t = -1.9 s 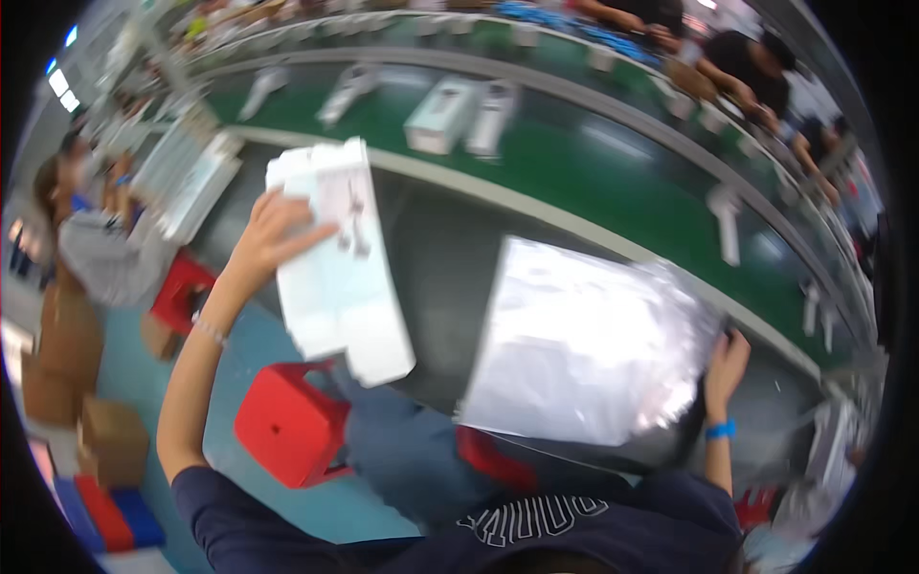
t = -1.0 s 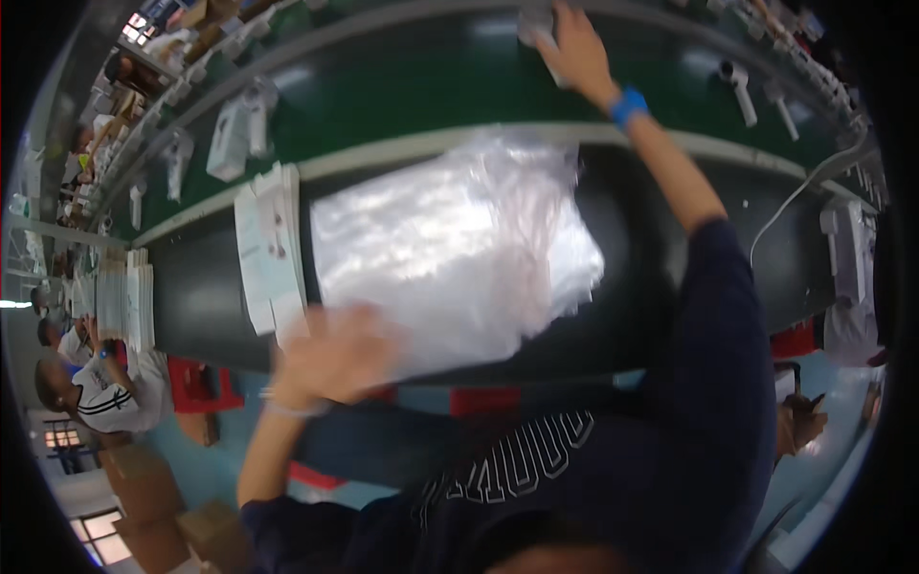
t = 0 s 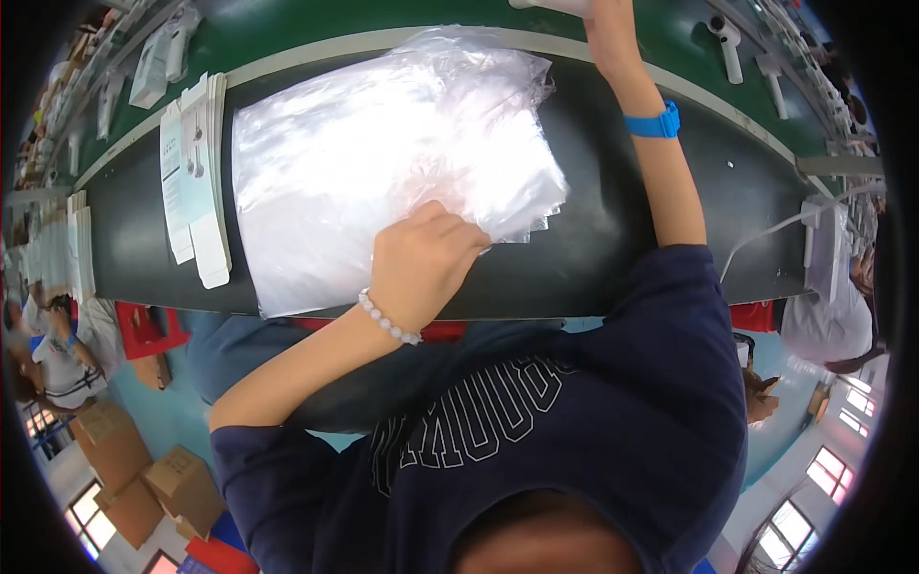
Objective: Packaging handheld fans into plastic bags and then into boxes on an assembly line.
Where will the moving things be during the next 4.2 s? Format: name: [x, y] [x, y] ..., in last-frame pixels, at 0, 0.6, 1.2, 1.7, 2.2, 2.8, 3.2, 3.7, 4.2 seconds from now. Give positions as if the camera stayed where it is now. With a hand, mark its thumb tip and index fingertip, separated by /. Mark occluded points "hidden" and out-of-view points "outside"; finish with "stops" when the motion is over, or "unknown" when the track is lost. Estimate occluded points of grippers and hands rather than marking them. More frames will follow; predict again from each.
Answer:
white handheld fan: [557, 6] [547, 23] [563, 193] [523, 193] [500, 194] [450, 189] [449, 202] outside outside
clear plastic bag: [467, 179] [466, 182] [439, 148] [457, 196] [475, 164] [430, 170] [443, 191] outside outside
white and mint fan box: [194, 179] [194, 179] [194, 179] [194, 179] [194, 179] [194, 179] [194, 179] [215, 153] [225, 148]
left hand: [473, 246]/[477, 233] [480, 229]/[488, 217] [463, 235]/[473, 193] [478, 239]/[472, 166] [459, 257]/[465, 154] [460, 239]/[475, 152] [442, 246]/[464, 168] [195, 144]/[162, 111] [223, 157]/[151, 137]
right hand: outside [545, 17]/outside [710, 332]/[634, 128] [558, 322]/[529, 140] [498, 244]/[479, 114] [484, 223]/[463, 117] [478, 237]/[435, 96] outside outside

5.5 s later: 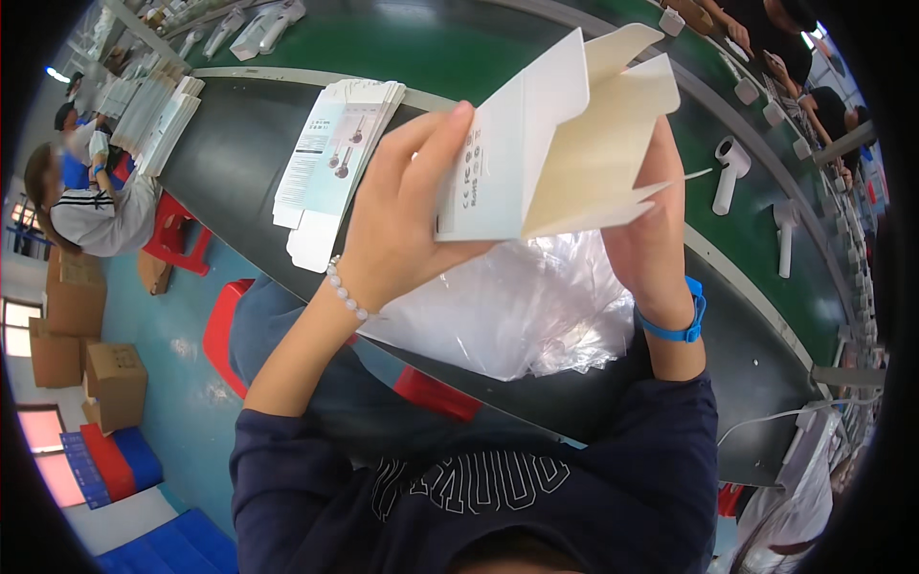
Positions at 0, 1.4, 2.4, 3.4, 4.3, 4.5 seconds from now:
white handheld fan: [729, 172] [729, 172] [729, 172] [654, 124] [615, 157] [610, 159]
white and mint fan box: [553, 151] [512, 265] [475, 178] [506, 36] hidden hidden
left hand: [491, 223]/[475, 112] [497, 286]/[500, 260] [458, 222]/[381, 110] [514, 260]/[547, 244] [530, 366]/[552, 356] [532, 357]/[536, 349]
right hand: [605, 202]/[589, 65] [563, 233]/[563, 161] [648, 238]/[599, 111] [651, 103]/[682, 86] [635, 74]/[640, 71] [640, 100]/[629, 93]

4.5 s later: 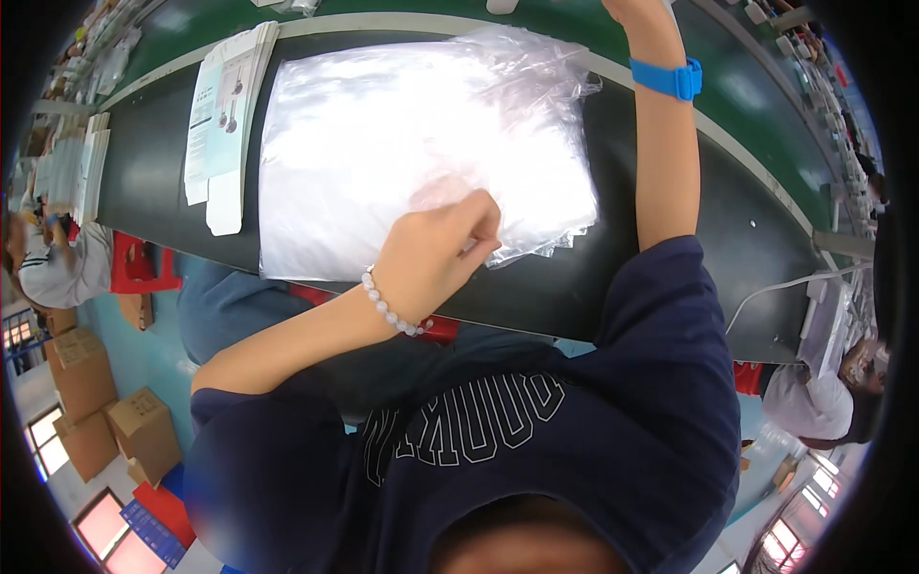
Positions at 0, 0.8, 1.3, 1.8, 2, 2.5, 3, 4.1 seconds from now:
white handheld fan: [501, 4] [632, 253] [687, 227] [598, 167] [584, 153] [543, 207] [543, 133] outside
white handheld fan: [713, 9] [713, 9] [713, 9] [713, 9] [713, 9] [713, 9] [713, 9] outside
clear plastic bag: [459, 187] [489, 166] [514, 171] [517, 165] [519, 171] [545, 188] [548, 130] outside
left hand: [482, 249]/[482, 238] [506, 221]/[528, 189] [504, 214]/[521, 158] [515, 229]/[540, 150] [526, 247]/[543, 139] [537, 282]/[576, 164] [502, 192]/[531, 119] [527, 272]/[531, 259]
right hand: outside [708, 328]/[694, 155] [805, 277]/[743, 111] [697, 175]/[649, 85] [634, 164]/[613, 84] [574, 241]/[559, 120] [592, 188]/[587, 27] outside

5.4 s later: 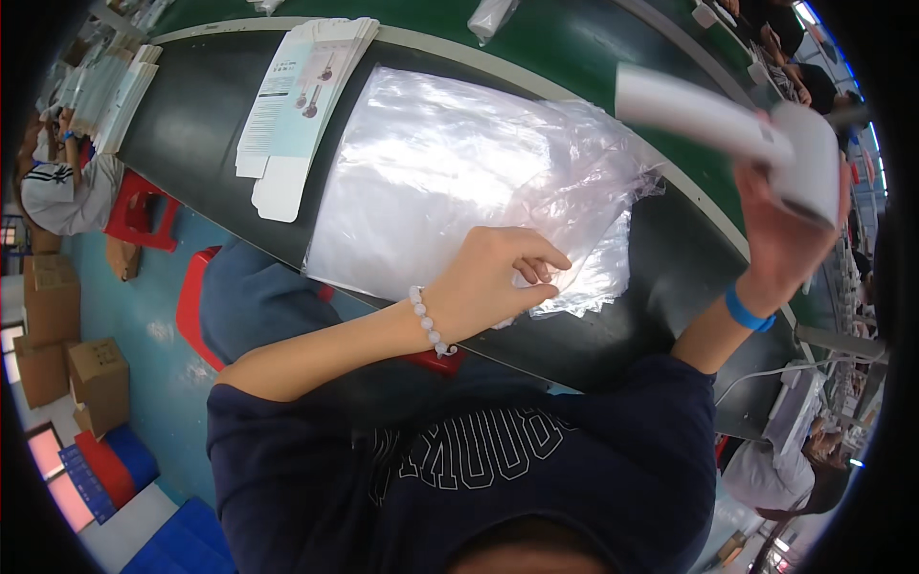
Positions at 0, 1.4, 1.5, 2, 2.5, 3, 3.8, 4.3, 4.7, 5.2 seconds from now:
white handheld fan: [747, 136] [622, 245] [617, 244] [591, 173] [683, 94] [668, 96] [676, 54] stops
clear plastic bag: [567, 230] [589, 225] [585, 220] [592, 163] [676, 90] [660, 94] [676, 51] stops
white and mint fan box: [297, 112] [297, 112] [297, 112] [297, 112] [312, 99] [316, 66] [470, 79] [464, 85] [457, 86] [492, 73]
left hand: [550, 285]/[560, 270] [584, 305]/[626, 204] [586, 311]/[633, 210] [566, 216]/[571, 36] [340, 107]/[277, 50] [347, 96]/[280, 24] [463, 164]/[453, 24] [469, 158]/[475, 42] [467, 163]/[491, 63] [441, 137]/[476, 30]
right hand: [836, 166]/[777, 103] [588, 271]/[636, 195] [571, 274]/[630, 174] [571, 284]/[593, 104] [718, 72]/[698, 79] [703, 79]/[723, 87] [576, 116]/[571, 36] [548, 125]/[587, 20] [540, 128]/[564, 37] [618, 166]/[625, 66]

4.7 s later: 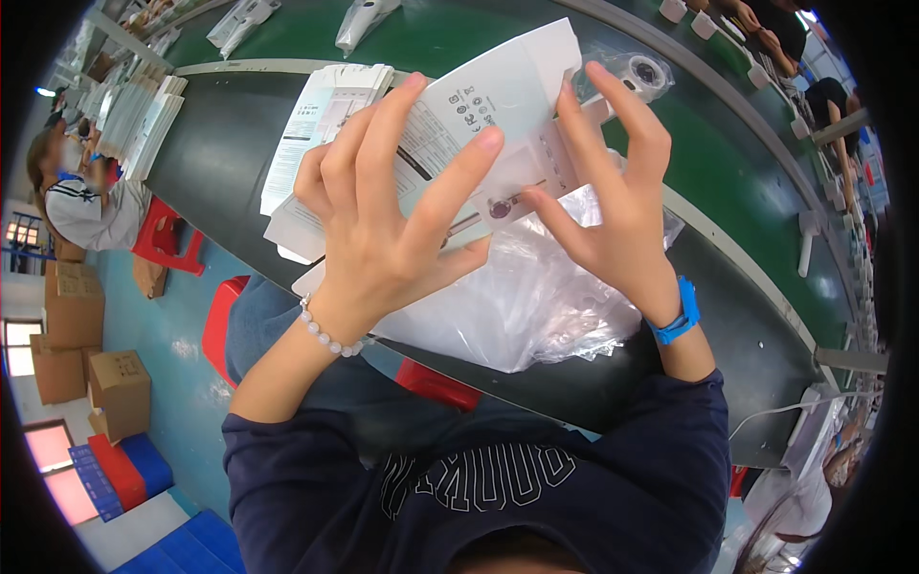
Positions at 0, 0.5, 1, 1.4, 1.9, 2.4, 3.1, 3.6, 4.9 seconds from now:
white and mint fan box: [459, 151] [488, 141] [544, 177] [568, 221] [551, 277] [529, 272] [529, 271] [513, 255] [500, 275]
left hand: [475, 220]/[486, 133] [449, 196]/[469, 103] [480, 209]/[493, 150] [531, 270]/[547, 176] [563, 319]/[573, 228] [541, 360]/[510, 221] [522, 385]/[478, 215] [522, 345]/[512, 250] [528, 288]/[573, 334]
right hand: [544, 184]/[561, 93] [611, 229]/[621, 121] [599, 314]/[673, 67] [689, 271]/[647, 82] [554, 355]/[576, 222] [687, 233]/[600, 163] [565, 327]/[572, 211] [599, 309]/[582, 193] [558, 298]/[557, 214]

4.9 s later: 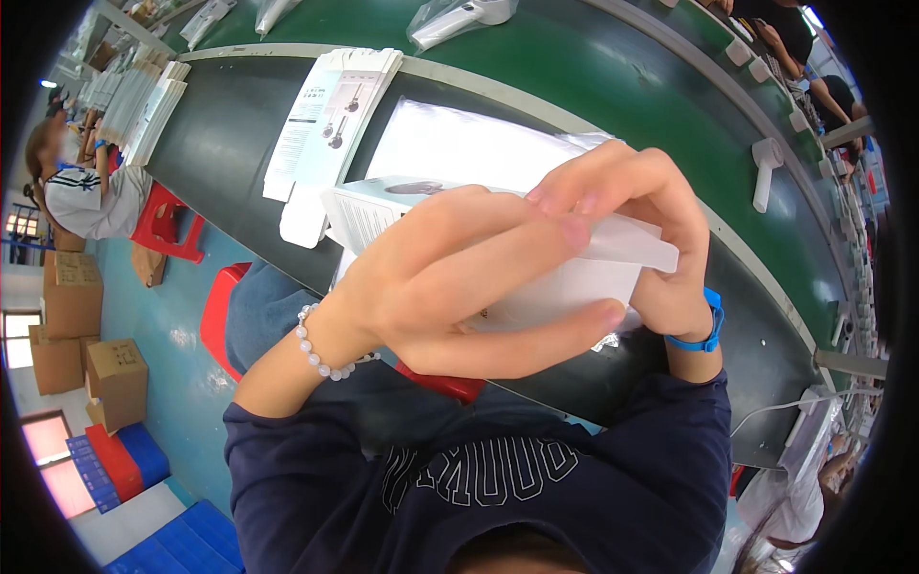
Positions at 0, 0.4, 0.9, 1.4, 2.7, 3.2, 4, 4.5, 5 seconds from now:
white handheld fan: [764, 172] [764, 172] [764, 172] [764, 172] [764, 172] [764, 172] [711, 175] [723, 231] [728, 184]
white and mint fan box: [517, 258] [506, 254] [500, 265] [498, 258] [481, 196] outside [342, 18] stops
left hand: [545, 272]/[593, 318] [505, 259]/[525, 262] [550, 334]/[540, 286] [523, 296]/[528, 283] [511, 281]/[589, 318] [293, 8]/outside [513, 422]/[539, 415] [544, 343]/[571, 323] [559, 333]/[562, 309]
right hand: [581, 280]/[581, 195] [675, 251]/[579, 160] [588, 272]/[584, 212] [567, 281]/[570, 230] [708, 302]/[590, 145] [712, 73]/[726, 48] [709, 75]/[729, 71] [732, 122]/[731, 107] [755, 136]/[732, 128]

